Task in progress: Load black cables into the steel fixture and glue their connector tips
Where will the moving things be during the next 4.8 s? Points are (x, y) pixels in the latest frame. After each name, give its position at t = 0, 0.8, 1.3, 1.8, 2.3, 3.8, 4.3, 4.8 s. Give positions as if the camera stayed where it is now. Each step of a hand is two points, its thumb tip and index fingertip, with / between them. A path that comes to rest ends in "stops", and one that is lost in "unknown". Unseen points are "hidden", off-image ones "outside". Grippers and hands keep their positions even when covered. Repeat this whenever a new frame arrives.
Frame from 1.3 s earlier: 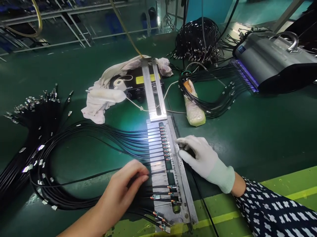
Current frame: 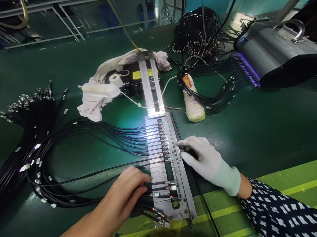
bundle of black cables with connector tips: (82, 128) (89, 125) (85, 130) (81, 129) (86, 127) (86, 128) (87, 128) (82, 131)
left hand: (144, 188)/(152, 185) (142, 177)/(155, 169) (144, 186)/(155, 174) (144, 187)/(147, 189) (139, 182)/(156, 175) (154, 185)/(166, 176) (148, 188)/(164, 176) (147, 199)/(158, 196)
right hand: (185, 153)/(177, 147) (182, 151)/(177, 146) (185, 152)/(177, 148) (185, 153)/(178, 151) (185, 153)/(179, 150) (187, 158)/(181, 157) stops

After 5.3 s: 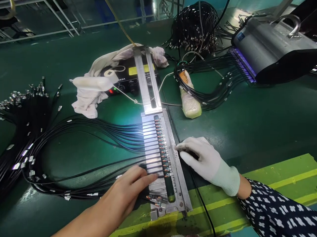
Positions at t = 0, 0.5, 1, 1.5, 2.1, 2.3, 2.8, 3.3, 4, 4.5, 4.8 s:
bundle of black cables with connector tips: (78, 124) (80, 123) (71, 132) (67, 134) (68, 135) (71, 130) (77, 127) (77, 128) (75, 130) (78, 129) (80, 127)
left hand: (138, 185)/(159, 177) (138, 187)/(157, 176) (135, 199)/(145, 188) (116, 235)/(136, 213) (139, 196)/(145, 193) (143, 195)/(150, 190) (142, 194)/(155, 184) (135, 201)/(154, 187) (143, 198)/(153, 192) (143, 203)/(158, 191) (138, 205)/(155, 189)
right hand: (183, 152)/(176, 152) (182, 152)/(176, 151) (169, 210)/(159, 183) (164, 188)/(159, 181) (184, 167)/(175, 160) (183, 166)/(175, 161) (183, 168)/(175, 163) stops

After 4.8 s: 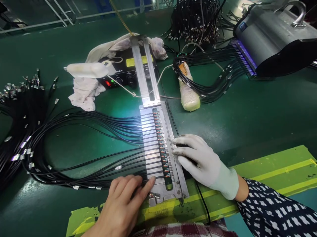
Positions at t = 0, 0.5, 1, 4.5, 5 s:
bundle of black cables with connector tips: (77, 117) (78, 118) (78, 118) (69, 119) (69, 119)
plastic-wrapped orange block: (188, 88) (188, 88) (188, 88) (217, 143) (192, 70)
glue dispensing syringe: hidden hidden hidden outside (308, 93)
left hand: (137, 193)/(153, 178) (116, 201)/(130, 195) (141, 197)/(154, 187) (204, 195)/(201, 137) (191, 87)/(188, 74)
right hand: (181, 156)/(174, 154) (181, 157)/(175, 155) (181, 157)/(174, 155) outside (291, 84)/(252, 92)

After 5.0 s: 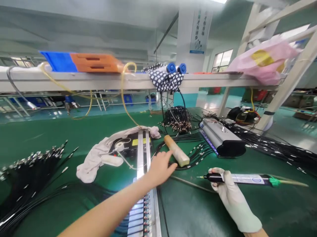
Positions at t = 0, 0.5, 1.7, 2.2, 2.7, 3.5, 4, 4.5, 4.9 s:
glue dispensing syringe: (240, 178) (176, 173) (171, 192) stops
left hand: (174, 166)/(172, 156) (138, 182)/(136, 184) outside/(141, 200) outside/(141, 201) outside/(142, 200) (134, 224)/(141, 202) (135, 223)/(141, 202) stops
right hand: (226, 171)/(215, 172) (158, 180)/(165, 178) (156, 193)/(153, 187) (154, 191)/(151, 185) (155, 193)/(152, 186) (155, 191)/(152, 185) (154, 192)/(152, 185) (157, 194)/(155, 185) (155, 195)/(153, 187)

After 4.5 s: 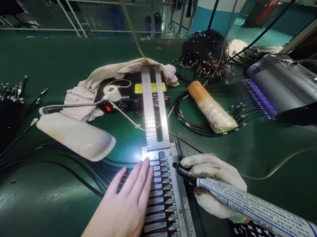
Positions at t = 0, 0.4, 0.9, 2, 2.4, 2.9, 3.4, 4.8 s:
glue dispensing syringe: (236, 201) (229, 198) (232, 201) (242, 217) (234, 211) (238, 215) (234, 209) (241, 219)
left hand: (150, 201)/(155, 174) (152, 202)/(155, 173) (158, 224)/(156, 174) (163, 235)/(155, 173) (160, 232)/(155, 174) outside/(156, 173) outside/(156, 172) outside/(156, 173)
right hand: (193, 188)/(191, 176) (187, 185)/(183, 177) (189, 188)/(185, 179) (193, 201)/(191, 188) (190, 196)/(186, 186) (192, 196)/(188, 188) (189, 195)/(186, 185) (193, 202)/(189, 192)

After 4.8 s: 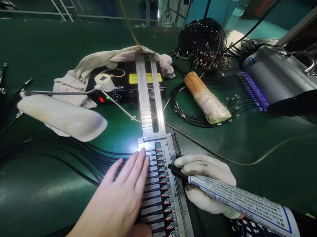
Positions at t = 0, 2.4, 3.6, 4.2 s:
glue dispensing syringe: (229, 196) (232, 196) (232, 207) (234, 210)
left hand: (158, 225)/(152, 162) (156, 221)/(154, 183) stops
right hand: (187, 185)/(183, 176) (189, 186)/(185, 177) (190, 192)/(185, 185) (193, 193)/(187, 187)

